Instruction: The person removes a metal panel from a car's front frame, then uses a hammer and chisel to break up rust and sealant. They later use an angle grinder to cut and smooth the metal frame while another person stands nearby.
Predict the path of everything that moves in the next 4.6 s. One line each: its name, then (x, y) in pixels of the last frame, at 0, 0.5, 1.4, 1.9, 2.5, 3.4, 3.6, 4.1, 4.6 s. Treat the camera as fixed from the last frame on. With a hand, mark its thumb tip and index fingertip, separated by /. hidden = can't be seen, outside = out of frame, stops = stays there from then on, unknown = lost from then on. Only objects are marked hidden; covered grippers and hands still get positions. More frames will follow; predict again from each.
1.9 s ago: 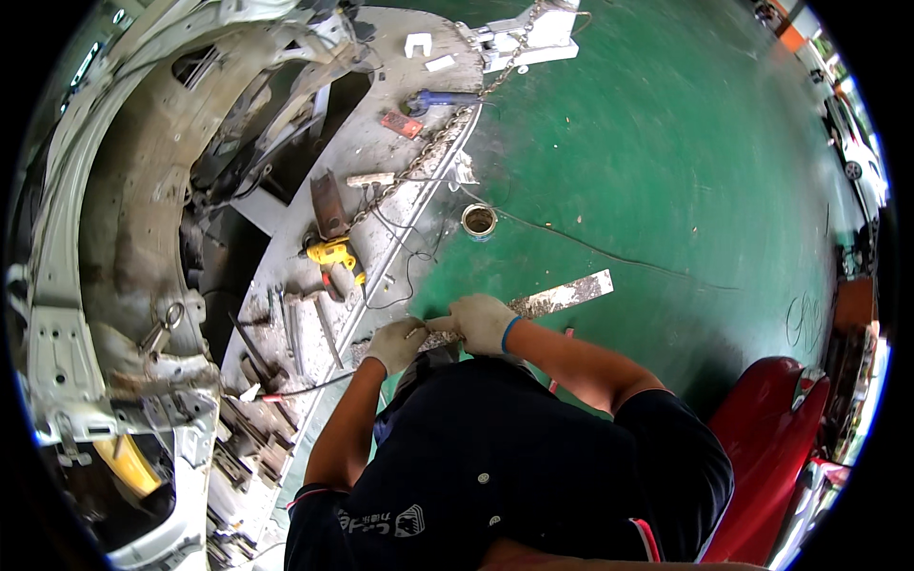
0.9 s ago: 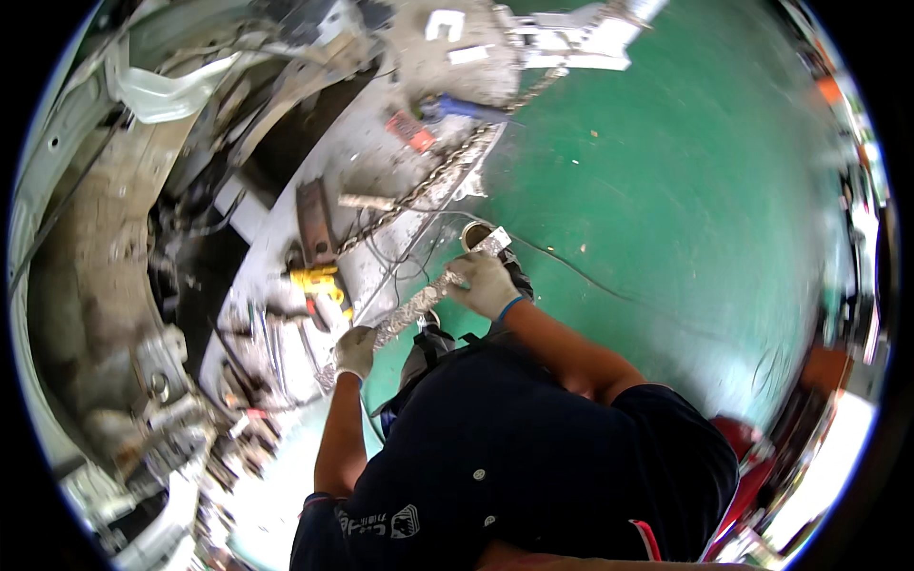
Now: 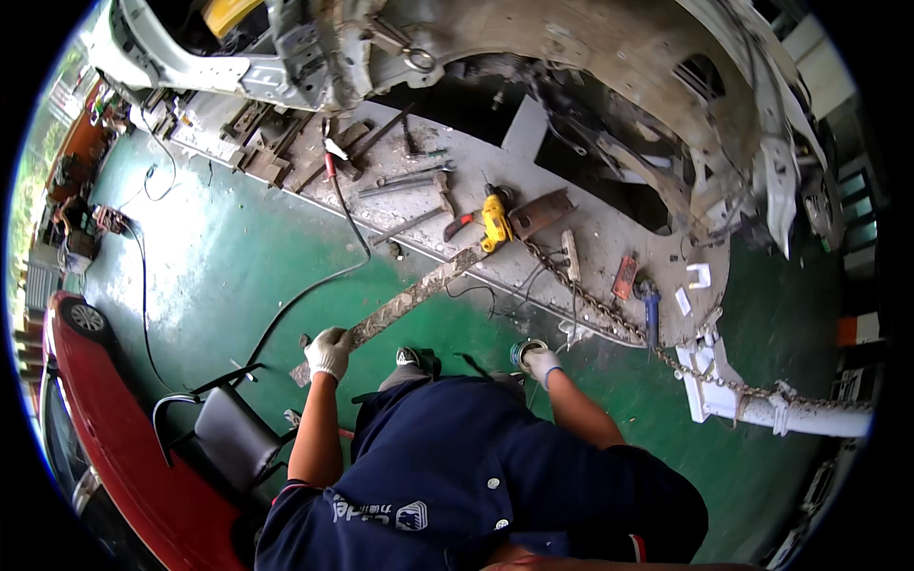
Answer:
long flat metal strip: (396, 307) (333, 294) (355, 261) (348, 251) (334, 257) (312, 258) (314, 258) (302, 234) (296, 274)
red-handled snips: (457, 226) (457, 226) (437, 288) (346, 292) (340, 303) (315, 301) (324, 301) (393, 309) (326, 329)
left hand: (347, 333)/(346, 334) (305, 332)/(304, 335) (328, 312)/(331, 320) (320, 293)/(323, 293) (308, 304)/(312, 303) (289, 302)/(292, 301) (289, 303)/(294, 301) (297, 309)/(311, 315) (311, 335)/(323, 343)
right hand: (525, 354)/(524, 360) (473, 242)/(477, 251) (427, 280)/(431, 287) (346, 309)/(359, 301) (346, 320)/(360, 312) (312, 316)/(331, 315) (329, 321)/(347, 316) (395, 325)/(405, 324) (330, 343)/(336, 329)

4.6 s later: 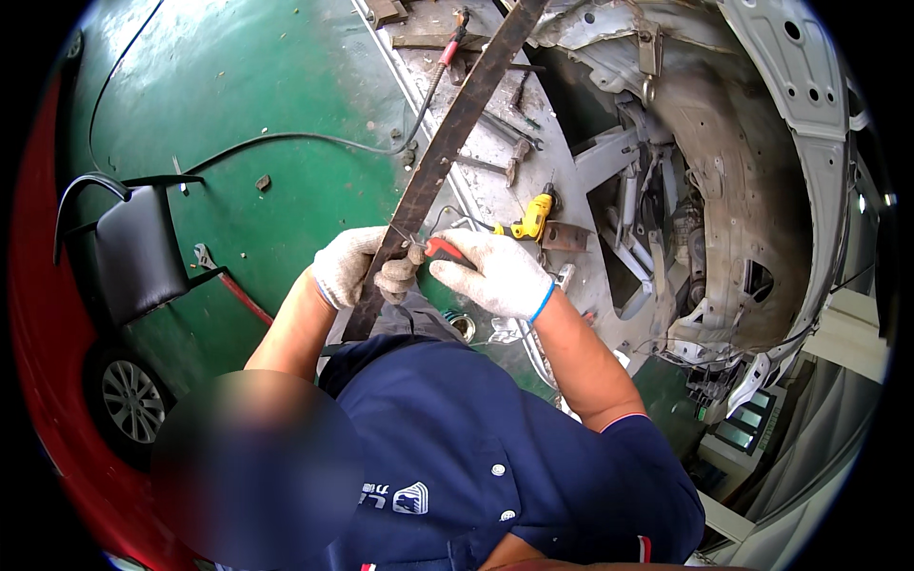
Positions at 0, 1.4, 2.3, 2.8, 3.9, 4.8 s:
long flat metal strip: (436, 160) (428, 179) (386, 177) (384, 174) (386, 163) (504, 216)
red-handled snips: (434, 247) (484, 262) (414, 266) (427, 266) (501, 358) (526, 193)
left hand: (398, 236)/(412, 257) (399, 252)/(406, 284) (382, 234)/(396, 263) (382, 233)/(396, 259) (390, 210)/(396, 227) (479, 264)/(491, 284)
right hand: (439, 271)/(437, 251) (477, 277)/(484, 267) (416, 275)/(415, 285) (437, 271)/(431, 290) (505, 342)/(503, 347) (498, 260)/(495, 265)

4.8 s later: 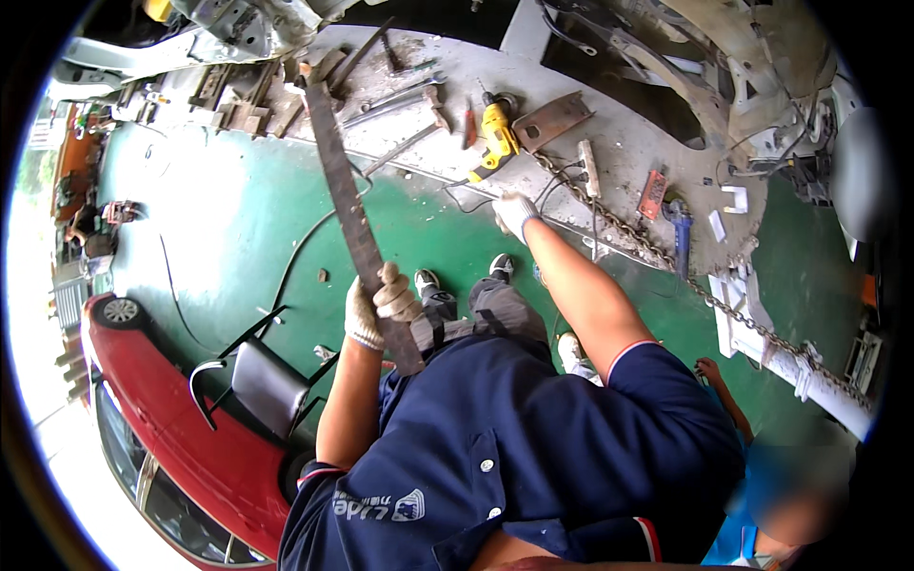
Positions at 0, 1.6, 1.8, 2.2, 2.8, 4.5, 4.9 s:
long flat metal strip: (351, 217) (587, 216) (585, 217) (565, 223) (532, 240) (607, 271) (617, 248)
blue angle grinder: (681, 234) (681, 234) (678, 230) (678, 247) (559, 363) (491, 379) (480, 377)
left hand: (373, 266)/(385, 278) (528, 246)/(529, 241) (520, 244)/(521, 241) (497, 231)/(498, 230) (495, 184)/(496, 177) (594, 213)/(598, 212) (577, 216)/(577, 212)
right hand: (491, 203)/(493, 209) (637, 263)/(642, 265) (671, 247)/(686, 247) (666, 249)/(673, 254) (524, 372)/(527, 380) (458, 379)/(456, 386) (446, 377)/(445, 383)

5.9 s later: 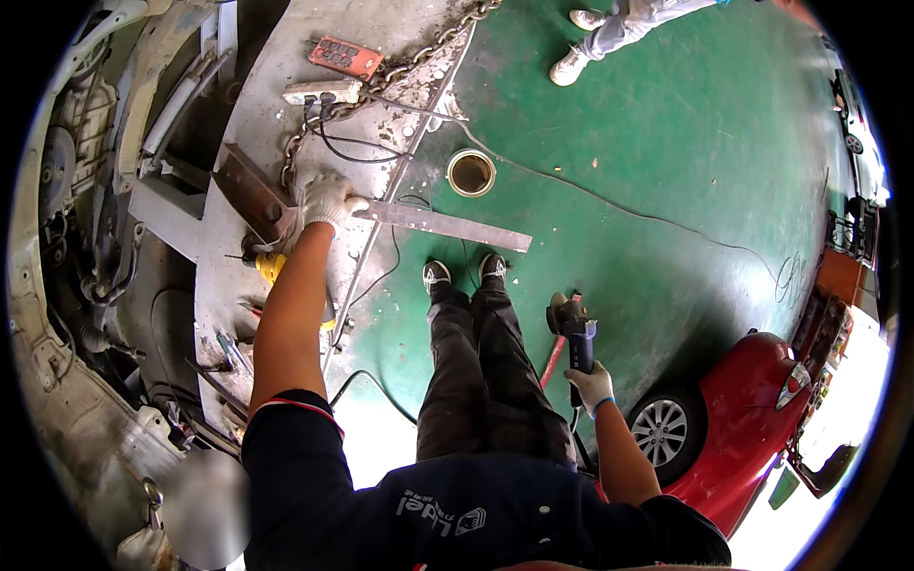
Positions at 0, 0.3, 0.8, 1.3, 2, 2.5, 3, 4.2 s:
long flat metal strip: (426, 221) (425, 215) (380, 244) (418, 225) (453, 197) (407, 190) (441, 235) (441, 235)
blue angle grinder: (577, 334) (570, 335) (578, 325) (581, 344) (580, 351) (581, 346) (554, 310) (596, 274)
left hand: (363, 199)/(346, 192) (370, 209)/(352, 211) (464, 305)/(455, 299) (480, 254)/(472, 248) (472, 208)/(472, 203) (421, 203)/(421, 199) (459, 349)/(445, 354) (526, 485)/(503, 473)
right hand: (569, 373)/(577, 369) (561, 376)/(570, 369) (571, 363)/(579, 358) (574, 382)/(582, 379) (567, 386)/(573, 383) (570, 379)/(575, 377) (553, 360)/(564, 344) (592, 323)/(591, 311)

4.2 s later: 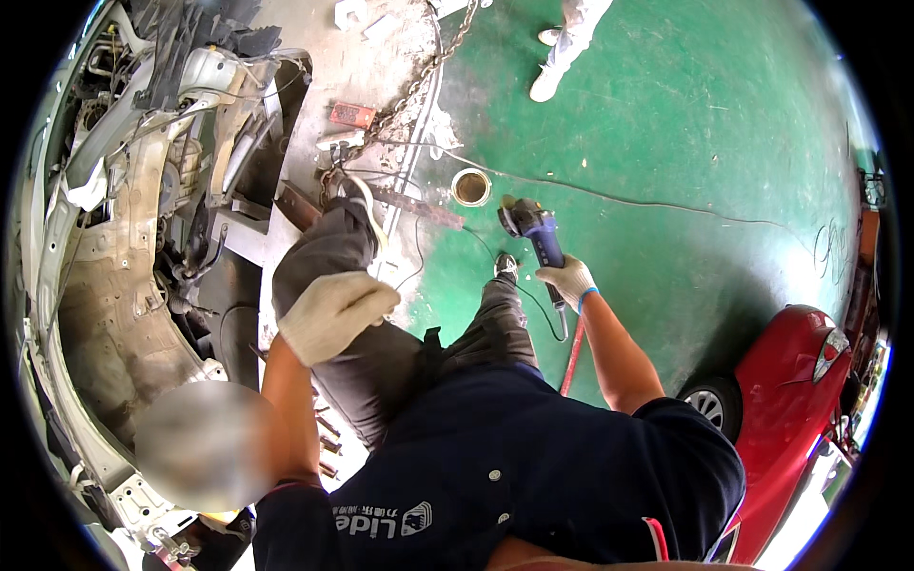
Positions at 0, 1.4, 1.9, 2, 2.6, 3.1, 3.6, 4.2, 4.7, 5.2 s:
blue angle grinder: (540, 236) (537, 216) (541, 224) (541, 225) (545, 235) (560, 265) (558, 260) (523, 199) (464, 137) (484, 229)
left hand: (386, 300)/(388, 308) (201, 473)/(201, 453) (213, 470)/(206, 492) (212, 483)/(215, 487) (249, 458)/(223, 478) (222, 428)/(219, 435) (201, 395)/(203, 359) (427, 239)/(440, 232) (436, 243)/(423, 230) (463, 291)/(447, 282)
right hand: (540, 274)/(547, 269) (543, 226)/(550, 232) (540, 239)/(546, 242) (540, 239)/(547, 243) (550, 254)/(558, 256) (559, 285)/(570, 285) (552, 285)/(561, 286) (520, 221)/(530, 233) (459, 164)/(463, 176) (482, 218)/(474, 228)

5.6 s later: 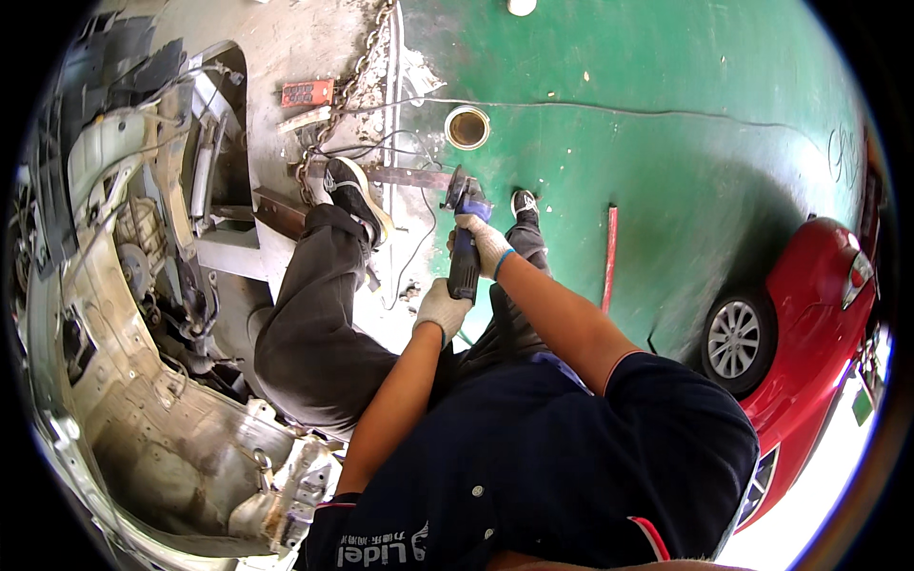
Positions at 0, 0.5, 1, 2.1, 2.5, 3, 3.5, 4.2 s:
blue angle grinder: (467, 226) (459, 214) (411, 231) (406, 225) (404, 222) (404, 216) stops
left hand: (466, 299)/(450, 290) (454, 291)/(435, 285) (428, 240)/(411, 253) (428, 242)/(415, 240) (405, 239)/(399, 238) (405, 233)/(396, 235) (388, 230)/(397, 232) (402, 236)/(398, 235)
right hand: (459, 219)/(456, 229) (448, 211)/(447, 221) (414, 274)/(408, 260) (461, 195)/(461, 199) (401, 224)/(400, 241) (399, 219)/(398, 239) stops

